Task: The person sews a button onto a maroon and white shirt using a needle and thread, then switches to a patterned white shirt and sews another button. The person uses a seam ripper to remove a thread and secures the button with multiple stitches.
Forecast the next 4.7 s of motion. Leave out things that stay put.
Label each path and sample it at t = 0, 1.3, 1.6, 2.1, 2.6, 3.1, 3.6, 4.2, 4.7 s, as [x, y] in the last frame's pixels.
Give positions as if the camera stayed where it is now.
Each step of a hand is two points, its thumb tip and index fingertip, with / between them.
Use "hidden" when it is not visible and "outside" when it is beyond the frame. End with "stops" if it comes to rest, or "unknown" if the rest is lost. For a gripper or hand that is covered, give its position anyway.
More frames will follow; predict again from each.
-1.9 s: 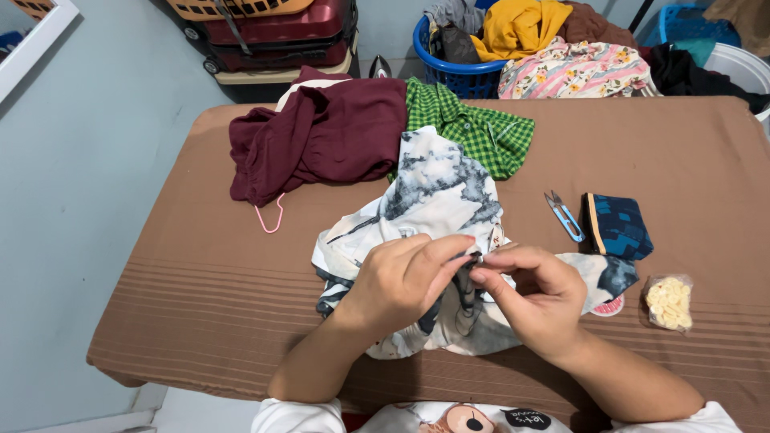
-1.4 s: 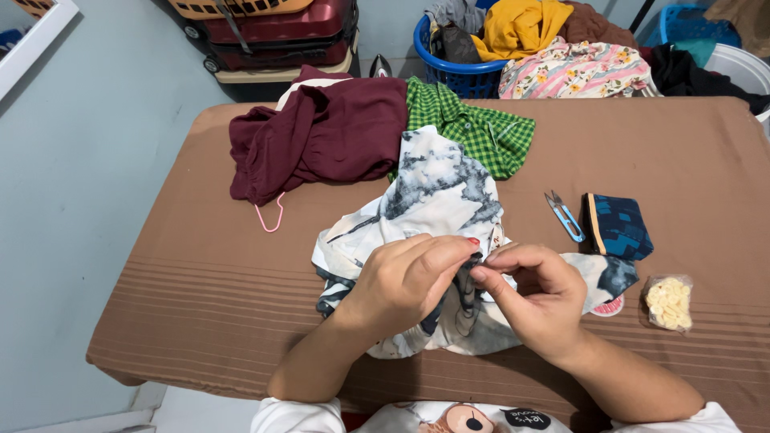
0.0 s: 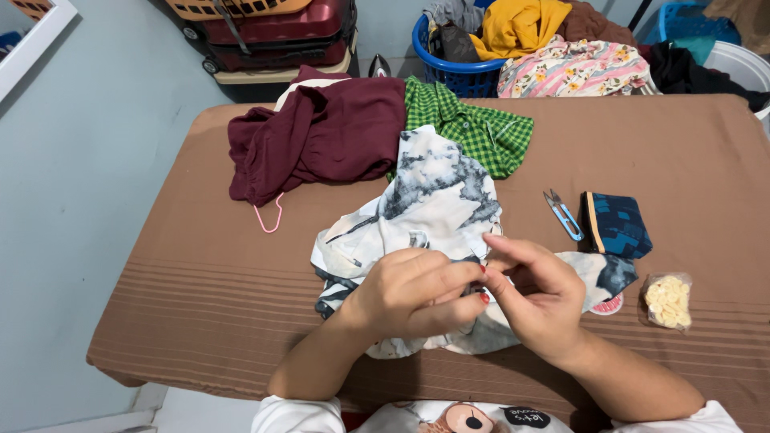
sewing needle with dark thread: [485, 266] [476, 248] [472, 248] [474, 249] [572, 147] [466, 229] [470, 240] [509, 182] [518, 172]
left hand: [464, 291]/[479, 296] [464, 259]/[457, 245] [461, 258]/[458, 246] [469, 277]/[473, 262] [468, 274]/[472, 266] [462, 271]/[467, 261] [455, 260]/[457, 254] [453, 263]/[457, 255] [433, 249]/[437, 228]
right hand: [486, 275]/[490, 248] [490, 265]/[495, 246] [484, 268]/[492, 247] [487, 251]/[477, 260] [594, 134]/[587, 137] [499, 228]/[483, 226] [482, 235]/[476, 243] [515, 185]/[509, 191] [517, 182]/[513, 185]

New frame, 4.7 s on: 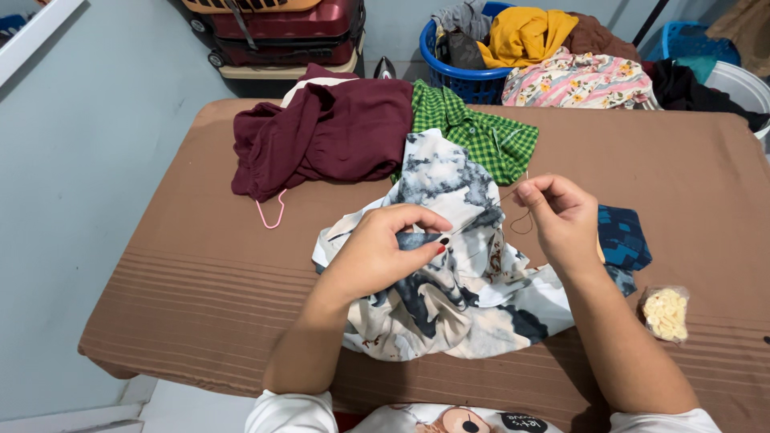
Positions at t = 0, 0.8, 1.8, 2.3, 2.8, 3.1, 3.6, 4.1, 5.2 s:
sewing needle with dark thread: [526, 179] [526, 189] [581, 209] [542, 204] [489, 244] [467, 253] [477, 251] [451, 287] [457, 295]
left hand: [439, 249]/[445, 229] [428, 226]/[427, 216] [451, 279]/[458, 274] [450, 252]/[450, 242] [453, 265]/[460, 241] [455, 278]/[466, 249] [448, 283]/[456, 253] [436, 288]/[444, 270] [443, 298]/[446, 281]
right hand: [524, 189]/[520, 192] [532, 187]/[531, 193] [592, 205]/[593, 211] [556, 209]/[547, 201] [504, 257]/[497, 244] [478, 257]/[475, 250] [481, 261]/[478, 255] [461, 298]/[454, 292] [463, 302]/[457, 297]

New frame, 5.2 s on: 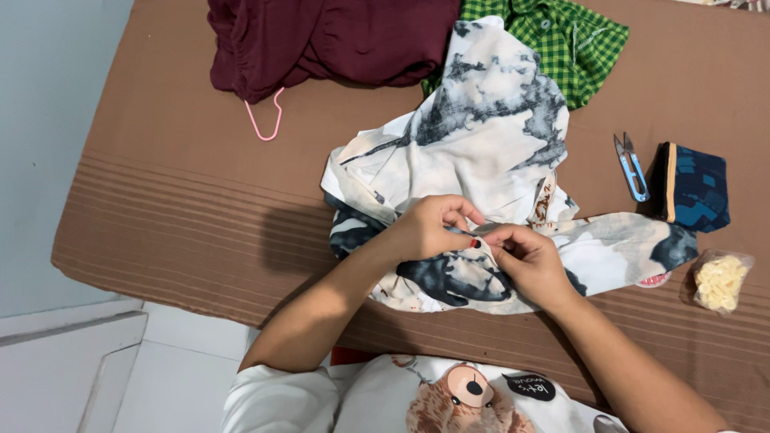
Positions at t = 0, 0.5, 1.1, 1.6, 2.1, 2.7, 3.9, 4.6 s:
sewing needle with dark thread: [485, 241] [489, 231] [489, 240] [483, 239] [597, 218] [548, 222] [496, 237] [488, 238]
right hand: [491, 249]/[486, 242] [500, 240]/[497, 233] [490, 247]/[495, 239] [490, 245]/[490, 239] [612, 206]/[614, 201] [552, 222]/[553, 225] [521, 253]/[512, 242] [500, 253]/[495, 240]

